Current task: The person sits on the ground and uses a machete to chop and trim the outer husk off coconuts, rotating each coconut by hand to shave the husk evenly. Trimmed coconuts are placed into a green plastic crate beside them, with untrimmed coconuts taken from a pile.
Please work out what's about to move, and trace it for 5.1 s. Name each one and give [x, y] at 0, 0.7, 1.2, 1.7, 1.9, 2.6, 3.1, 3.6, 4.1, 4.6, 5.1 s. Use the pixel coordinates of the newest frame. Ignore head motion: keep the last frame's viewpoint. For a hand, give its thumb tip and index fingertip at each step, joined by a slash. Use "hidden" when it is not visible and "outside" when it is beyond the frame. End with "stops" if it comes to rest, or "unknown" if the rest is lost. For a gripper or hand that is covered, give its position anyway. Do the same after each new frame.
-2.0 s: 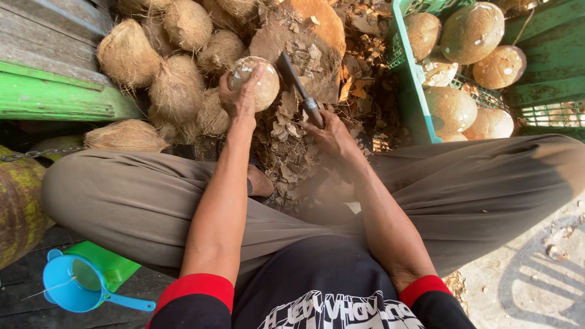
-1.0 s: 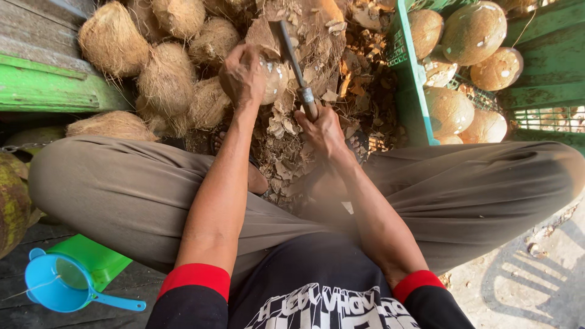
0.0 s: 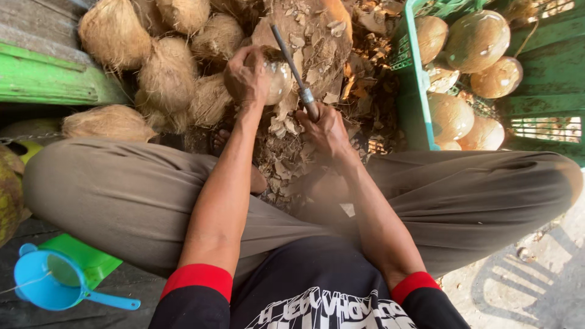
machete: [301, 84] [304, 85] [317, 82] [308, 86] [329, 70] [314, 81] [305, 85] [318, 80] [321, 71] [314, 76] [316, 75]
smooth trimmed coconut: [265, 78] [264, 77] [264, 73] [262, 75] [263, 75] [263, 58] [267, 71] stops
left hand: [260, 33]/[260, 46] [253, 32]/[256, 47] [254, 33]/[256, 53] [256, 35]/[246, 46] [259, 38]/[239, 43] [285, 61]/[255, 26] [261, 30]/[248, 38] [265, 34]/[248, 34] [253, 47]/[249, 60] [258, 52]/[248, 61] [257, 46]/[247, 56]
right hand: [303, 115]/[309, 124] [307, 113]/[318, 124] [307, 113]/[313, 117] [300, 116]/[307, 128] [307, 103]/[314, 123] [301, 111]/[310, 117] [305, 114]/[314, 127] [303, 107]/[312, 118] stops

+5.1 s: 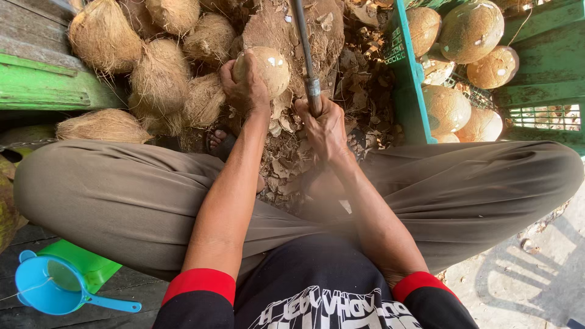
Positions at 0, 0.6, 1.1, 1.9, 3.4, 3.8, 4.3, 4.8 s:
machete: [310, 73] [295, 88] [318, 63] [306, 75] [285, 92] [310, 79] [303, 77] [289, 85]
smooth trimmed coconut: [263, 73] [251, 75] [257, 70] [253, 77] [249, 82] [245, 84] [254, 74] [257, 75]
left hand: [249, 46]/[240, 56] [238, 47]/[239, 50] [254, 38]/[241, 43] [239, 34]/[237, 50] [239, 48]/[235, 63] [229, 47]/[230, 56] [226, 31]/[240, 48] [229, 35]/[236, 54]
right hand: [301, 104]/[313, 120] [296, 119]/[306, 125] [302, 105]/[306, 115] [301, 112]/[309, 123] [286, 129]/[294, 137] [303, 114]/[307, 121] [298, 108]/[312, 121] [300, 110]/[299, 124]

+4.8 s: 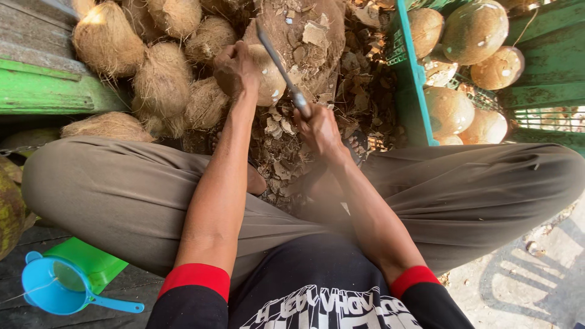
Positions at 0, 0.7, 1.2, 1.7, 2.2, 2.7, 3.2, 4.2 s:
machete: [291, 87] [301, 87] [289, 89] [309, 82] [298, 89] [344, 71] [306, 83] [301, 76]
smooth trimmed coconut: [259, 77] [263, 79] [256, 84] [257, 71] [245, 78] [258, 69] [241, 69] [249, 71]
left hand: [231, 38]/[238, 56] [251, 25]/[249, 49] [250, 43]/[239, 65] [247, 44]/[244, 46] [239, 51]/[232, 68] [257, 65]/[244, 38] [245, 52]/[217, 52] [245, 46]/[229, 57]
right hand: [302, 112]/[301, 126] [297, 119]/[308, 132] [300, 114]/[304, 127] [301, 115]/[307, 121] [307, 125]/[309, 129] [332, 101]/[342, 116] [307, 116]/[316, 125] [293, 108]/[304, 122]

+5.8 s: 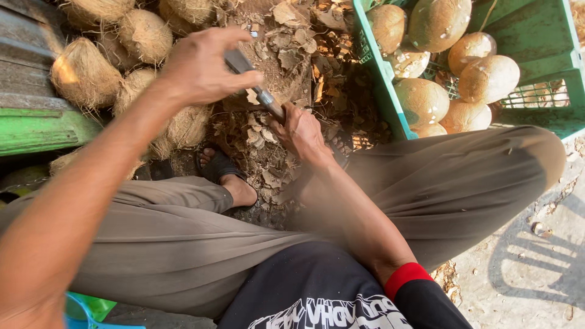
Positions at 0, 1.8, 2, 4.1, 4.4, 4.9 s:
machete: [258, 90] [229, 68] [228, 60] [378, 58] [317, 76] [321, 84]
hairy husked coconut: [71, 163] [71, 163] [71, 163] [71, 163] [71, 163] [105, 165]
left hand: [258, 80]/[246, 42] [246, 70]/[242, 81] [246, 59]/[240, 74] [19, 31]/[22, 44] [38, 75]/[45, 76] [152, 159]/[127, 136]
right hand: [272, 120]/[283, 116] outside [281, 38]/[285, 35] [377, 91]/[386, 81] [335, 113]/[340, 98] [329, 115]/[335, 104]

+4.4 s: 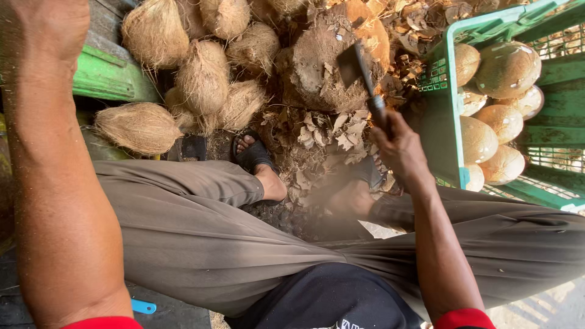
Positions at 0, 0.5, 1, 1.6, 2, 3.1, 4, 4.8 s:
machete: [370, 91] [371, 100] [369, 102] [408, 78] [367, 97] [412, 72] [381, 102] [404, 77]
hairy husked coconut: [138, 128] [139, 126] [152, 128] [162, 84] [172, 36] [306, 63] [303, 67] [304, 69]
left hand: [125, 18]/[128, 20] [182, 131]/[163, 102] [156, 160]/[165, 108] [156, 135]/[146, 114] [185, 57]/[127, 10] [320, 73]/[286, 27] [292, 54]/[273, 36] [287, 44]/[282, 44]
right hand: [379, 130]/[386, 117] [372, 131]/[378, 121] [361, 140]/[367, 135] [387, 112]/[394, 107] [371, 127]/[381, 118] [398, 96]/[400, 103] [384, 130]/[393, 129] [380, 115]/[382, 115]

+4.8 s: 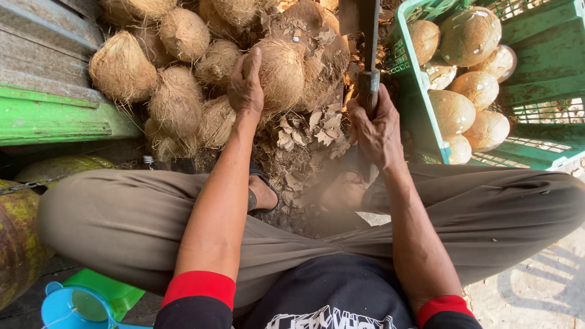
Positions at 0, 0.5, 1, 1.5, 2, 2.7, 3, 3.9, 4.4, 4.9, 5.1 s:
machete: [369, 64] [386, 63] [392, 54] [322, 98] [375, 58] [335, 88] [414, 55] [320, 101] [447, 46] [465, 40] [336, 98]
hairy husked coconut: [275, 75] [279, 75] [277, 77] [279, 72] [278, 72] [283, 66] [286, 70] [276, 73] [283, 77] stops
left hand: [253, 55]/[251, 55] [261, 49]/[258, 49] [263, 48]/[259, 54] [300, 75]/[270, 17] [264, 46]/[246, 64] [274, 36]/[254, 43] [271, 33]/[264, 43] [277, 44]/[253, 47] [281, 51]/[259, 43] [280, 58]/[262, 47] [285, 63]/[258, 45]
right hand: [354, 105]/[356, 105] [356, 99]/[357, 109] [355, 91]/[358, 106] [320, 126]/[326, 133] [350, 93]/[354, 103] [329, 112]/[335, 121] [379, 85]/[376, 99] [324, 130]/[318, 131] [397, 71]/[392, 91] [408, 67]/[406, 87] [325, 107]/[329, 116]

